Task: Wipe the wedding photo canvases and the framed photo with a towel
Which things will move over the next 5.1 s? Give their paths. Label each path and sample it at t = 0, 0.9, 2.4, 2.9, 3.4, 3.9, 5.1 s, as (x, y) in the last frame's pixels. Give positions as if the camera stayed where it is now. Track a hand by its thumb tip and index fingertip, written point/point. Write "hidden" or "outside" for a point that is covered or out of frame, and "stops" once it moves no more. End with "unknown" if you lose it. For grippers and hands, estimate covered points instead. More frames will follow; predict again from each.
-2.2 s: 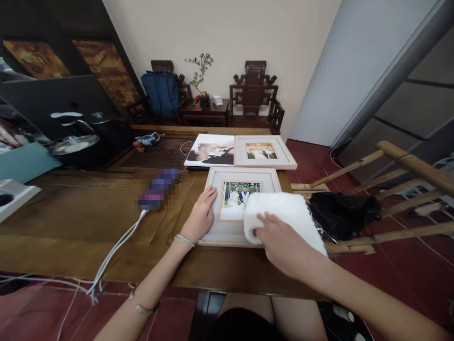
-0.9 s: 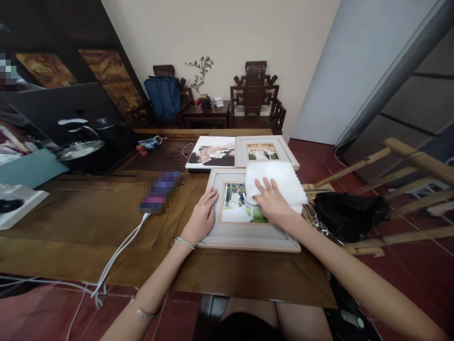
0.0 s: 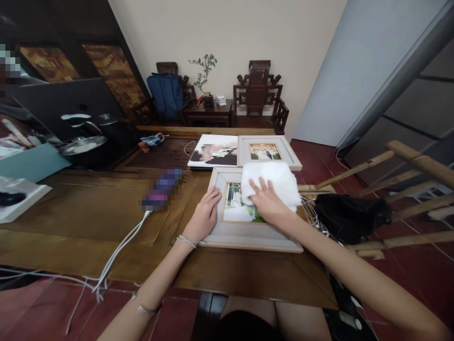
white folded towel: (270, 185) (239, 184) (296, 186) (241, 166) (298, 193) (279, 174) (278, 195)
left hand: (217, 204)/(226, 194) (216, 200)/(216, 182) (222, 206)/(226, 192) stops
right hand: (261, 201)/(252, 199) (220, 201)/(217, 194) (291, 197)/(278, 197) (230, 181)/(227, 181) (293, 211)/(284, 215) (274, 190)/(264, 187) (270, 214)/(259, 211)

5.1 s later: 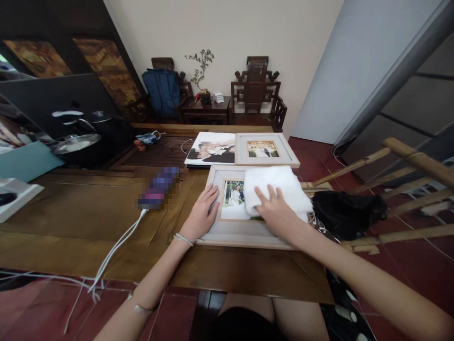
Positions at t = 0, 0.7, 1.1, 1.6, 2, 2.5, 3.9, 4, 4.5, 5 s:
white folded towel: (275, 192) (267, 170) (278, 236) (268, 174) (277, 235) (269, 175) (266, 206) (266, 185) (273, 220) (238, 194)
left hand: (219, 202)/(223, 190) (219, 203)/(223, 190) (219, 203)/(222, 189) (220, 204)/(223, 189) (220, 204)/(222, 190) (220, 204)/(223, 189) (218, 203)/(224, 189) (218, 203)/(224, 189) (219, 202)/(223, 189) (212, 198)/(211, 179)
right hand: (267, 212)/(257, 208) (263, 189)/(251, 185) (272, 272)/(251, 254) (264, 191)/(252, 187) (273, 265)/(251, 255) (261, 194)/(251, 188) (255, 227)/(242, 219) (256, 202)/(245, 195) (260, 246)/(245, 237) (226, 218)/(220, 215)

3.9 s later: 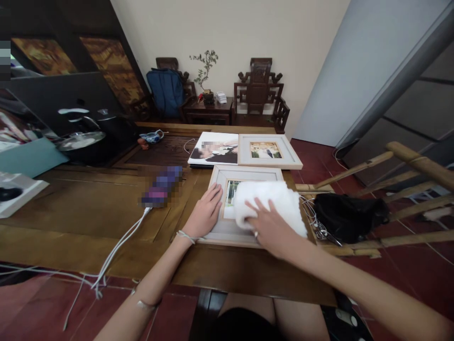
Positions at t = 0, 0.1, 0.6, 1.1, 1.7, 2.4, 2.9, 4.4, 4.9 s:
white folded towel: (270, 207) (269, 187) (276, 222) (241, 194) (250, 218) (258, 217) (300, 193) (291, 182) (299, 235)
left hand: (222, 203)/(227, 189) (222, 203)/(227, 189) (222, 202)/(226, 189) (216, 197)/(216, 179) (216, 196)/(220, 182) (220, 199)/(223, 185) (225, 206)/(229, 191) stops
right hand: (258, 228)/(245, 220) (259, 203)/(249, 195) (263, 247)/(248, 238) (229, 218)/(223, 215) (239, 250)/(231, 243) (245, 247)/(238, 242) (288, 211)/(279, 207) (283, 199)/(273, 196) (292, 262)/(275, 257)

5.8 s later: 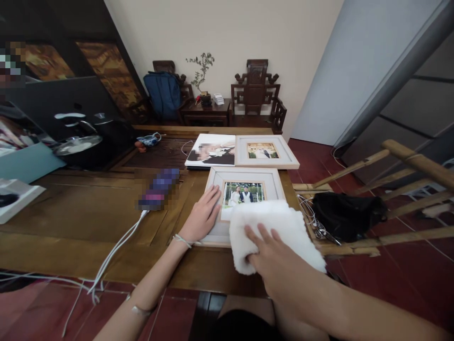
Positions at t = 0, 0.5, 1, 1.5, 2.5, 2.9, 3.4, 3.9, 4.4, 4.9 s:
white folded towel: (273, 238) (266, 177) (271, 224) (268, 186) (266, 195) (258, 218) (260, 178) (259, 222) (256, 182) (238, 220)
left hand: (220, 206)/(223, 191) (221, 206)/(224, 191) (217, 205)/(224, 191) (219, 205)/(224, 192) (218, 204)/(223, 191) (218, 205)/(223, 191) (218, 205)/(224, 192) (218, 203)/(224, 192) (219, 203)/(224, 192) (210, 197)/(218, 185)
right hand: (262, 271)/(246, 255) (260, 196)/(250, 189) (259, 246)/(247, 239) (260, 206)/(250, 200) (259, 216)/(246, 209) (250, 243)/(234, 234) (252, 196)/(241, 189) (251, 246)/(233, 239) (252, 200)/(238, 195) (225, 247)/(217, 244)

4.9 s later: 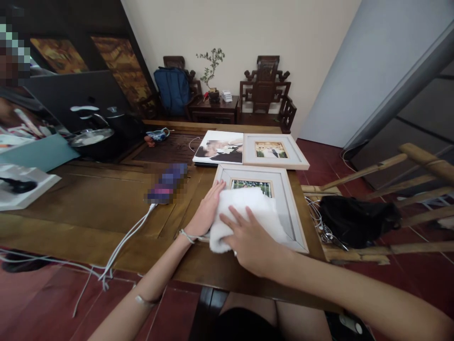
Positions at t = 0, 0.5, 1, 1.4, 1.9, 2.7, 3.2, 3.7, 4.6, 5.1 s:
white folded towel: (245, 219) (249, 164) (302, 187) (307, 209) (312, 208) (275, 221) (281, 174) (285, 233) (281, 241) (272, 169)
left hand: (218, 194)/(226, 183) (227, 204)/(229, 186) stops
right hand: (232, 246)/(224, 242) (236, 180)/(234, 180) (299, 205)/(285, 204) (306, 227)/(285, 222) (306, 229)/(290, 230) (260, 249)/(255, 246) (285, 194)/(264, 188) (284, 267)/(257, 254) (279, 275)/(257, 262) (264, 189)/(255, 182)

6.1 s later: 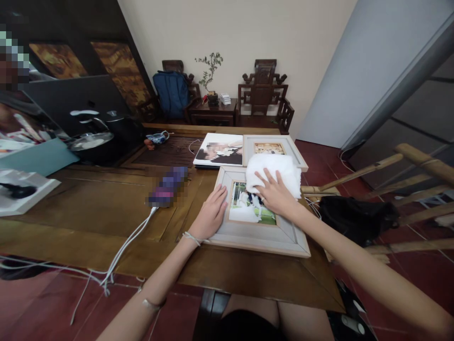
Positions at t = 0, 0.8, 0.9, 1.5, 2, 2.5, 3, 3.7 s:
white folded towel: (273, 176) (248, 192) (246, 180) (271, 168) (313, 224) (304, 200) (263, 232) (278, 181)
left hand: (227, 203)/(231, 190) (223, 200)/(225, 183) (224, 200)/(224, 182) (225, 203)/(223, 182) (222, 206)/(233, 192) stops
right hand: (259, 194)/(254, 189) (231, 215)/(227, 209) (233, 199)/(229, 194) (265, 183)/(255, 182) (306, 244)/(286, 241) (291, 218)/(278, 209) (246, 268)/(238, 252) (278, 199)/(266, 198)

